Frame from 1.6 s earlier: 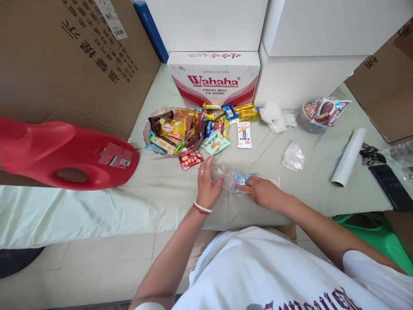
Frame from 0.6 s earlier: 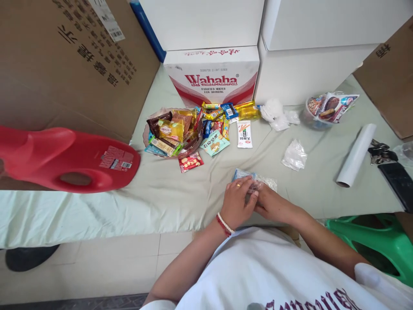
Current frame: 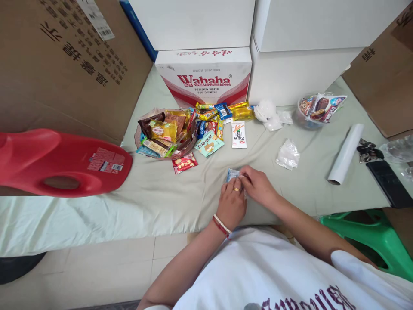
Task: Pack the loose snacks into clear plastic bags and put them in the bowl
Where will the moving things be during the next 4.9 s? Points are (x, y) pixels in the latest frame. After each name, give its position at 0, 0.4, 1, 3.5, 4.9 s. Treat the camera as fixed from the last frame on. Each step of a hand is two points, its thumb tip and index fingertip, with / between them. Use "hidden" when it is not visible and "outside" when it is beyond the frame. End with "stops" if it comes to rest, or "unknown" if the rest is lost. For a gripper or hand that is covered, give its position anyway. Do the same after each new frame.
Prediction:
light blue snack packet: (234, 177) (230, 178) (345, 126) hidden (327, 108)
clear plastic wrap: (234, 177) (230, 179) (346, 127) hidden (328, 108)
left hand: (241, 196)/(247, 184) (230, 187)/(226, 179) (226, 198)/(232, 191) (223, 201)/(233, 194) (213, 182)/(213, 185)
right hand: (242, 177)/(241, 180) (236, 174)/(232, 173) (355, 135)/(356, 123) unknown

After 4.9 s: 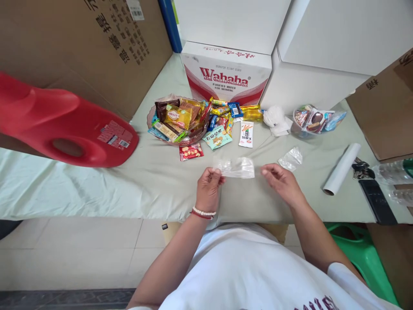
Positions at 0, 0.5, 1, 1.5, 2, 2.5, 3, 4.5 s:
clear plastic wrap: (237, 169) (237, 180) (236, 182) (233, 181) (228, 168) (225, 175) (234, 177) (234, 170)
crumpled clear plastic piece: (291, 158) (302, 108) (280, 118) (280, 118) (280, 118) (280, 118) (280, 118) hidden
left hand: (222, 170)/(218, 174) (214, 179)/(210, 182) (215, 179)/(208, 179) (224, 183)/(221, 182) (210, 179)/(208, 180) (210, 183)/(208, 188) (218, 194)/(229, 188) (227, 173)/(226, 170)
right hand: (266, 168)/(267, 169) (296, 116)/(298, 110) (263, 184)/(259, 183) (226, 177)/(225, 178) (244, 182)/(242, 181) (235, 173)/(238, 173) (247, 173)/(249, 174) (245, 184)/(247, 187)

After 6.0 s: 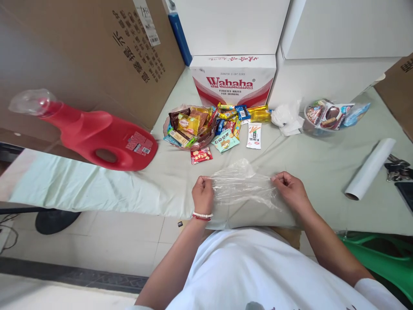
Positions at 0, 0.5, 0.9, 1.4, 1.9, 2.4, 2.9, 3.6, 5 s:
clear plastic wrap: (243, 185) (244, 194) (246, 198) (242, 177) (248, 176) (252, 178) (255, 179) (244, 187) (246, 172)
yellow snack packet: (259, 115) (259, 115) (259, 115) (259, 115) (259, 115) (259, 115) (255, 102) (243, 173) (243, 173)
left hand: (211, 180)/(211, 183) (219, 173)/(220, 177) (200, 168)/(203, 172) (214, 158)/(216, 169) (227, 173)/(228, 164) (233, 190)/(227, 170) (231, 191)/(227, 173) (216, 196)/(224, 181) (214, 172)/(220, 164)
right hand: (273, 178)/(275, 182) (270, 180)/(269, 181) (265, 176)/(264, 165) (269, 157)/(271, 160) (266, 171)/(263, 155) (277, 150)/(273, 147) (258, 112)/(258, 104) (262, 208)/(256, 197) (242, 156)/(236, 157)

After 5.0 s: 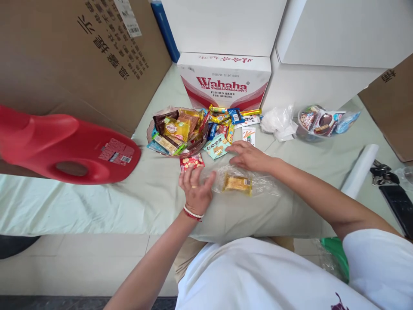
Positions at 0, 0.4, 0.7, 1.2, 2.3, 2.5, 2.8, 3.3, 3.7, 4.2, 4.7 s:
clear plastic wrap: (242, 181) (244, 178) (245, 178) (243, 178) (245, 176) (246, 177) (224, 170) (230, 170) (259, 178) (354, 86) (325, 108)
yellow snack packet: (238, 183) (238, 182) (238, 180) (237, 178) (235, 175) (236, 176) (223, 170) (230, 170) (259, 177) (353, 86) (324, 108)
left hand: (207, 181)/(213, 173) (217, 183)/(236, 177) (218, 182)/(236, 176) (223, 178)/(234, 171) (233, 187)/(240, 177) (232, 186)/(240, 174) (231, 190)/(241, 178) (235, 181)/(237, 175) (267, 206)/(272, 186) (224, 201)/(224, 195) (221, 205)/(225, 203)
right hand: (237, 163)/(231, 164) (230, 155)/(232, 158) (233, 157)/(238, 158) (230, 161)/(233, 167) (259, 179)/(261, 168) (264, 177)/(264, 176) (233, 165)/(230, 167) (235, 179)/(233, 163) (266, 182)/(264, 175) (375, 82)/(369, 81) (352, 91)/(346, 98)

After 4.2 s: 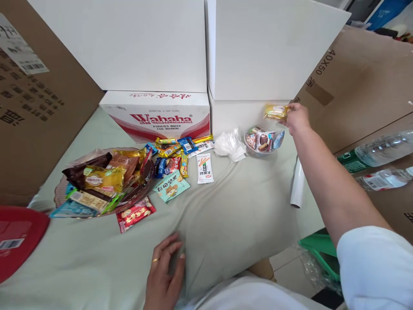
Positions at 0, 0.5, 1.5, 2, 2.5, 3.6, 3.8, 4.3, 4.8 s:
light blue snack packet: (279, 139) (279, 139) (295, 144) (303, 117) (300, 112) stops
clear plastic wrap: (276, 112) (264, 129) (276, 135) (290, 111) hidden hidden hidden hidden hidden
yellow snack packet: (275, 112) (263, 129) (276, 135) (290, 111) (293, 104) stops
small clear bowl of wrapped snacks: (261, 143) (261, 143) (274, 146) (288, 123) (287, 119) stops
pink ribbed plastic bowl: (106, 184) (106, 184) (106, 184) (106, 184) (106, 184) (156, 147) (180, 149) (172, 147) (244, 199)
bunch of assorted snack packets: (105, 179) (105, 179) (105, 179) (105, 179) (105, 179) (147, 131) (168, 142) (179, 164) (179, 164)
left hand: (182, 254)/(182, 245) (180, 259)/(186, 253) (171, 271)/(177, 263) unknown
right hand: (287, 109)/(284, 108) (277, 114)/(275, 119) (275, 161)/(273, 161) (284, 132)/(284, 128) (276, 155)/(273, 156) (263, 197)/(261, 193) (264, 197)/(262, 194) (266, 193)/(262, 192) (307, 228)/(274, 192)

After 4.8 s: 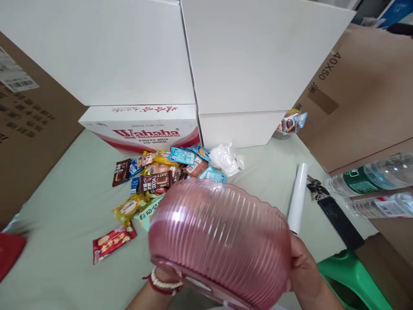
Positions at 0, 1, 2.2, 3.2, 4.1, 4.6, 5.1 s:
pink ribbed plastic bowl: (219, 241) (271, 162) stops
clear plastic wrap: hidden (232, 165) (198, 231) (187, 228) (189, 232) (210, 242) (198, 245)
right hand: (290, 298)/(259, 230) (240, 168)/(241, 165) (198, 243)/(207, 240) (196, 235)/(197, 232) (200, 235)/(203, 235) (233, 220)/(237, 222) (227, 233)/(235, 234)

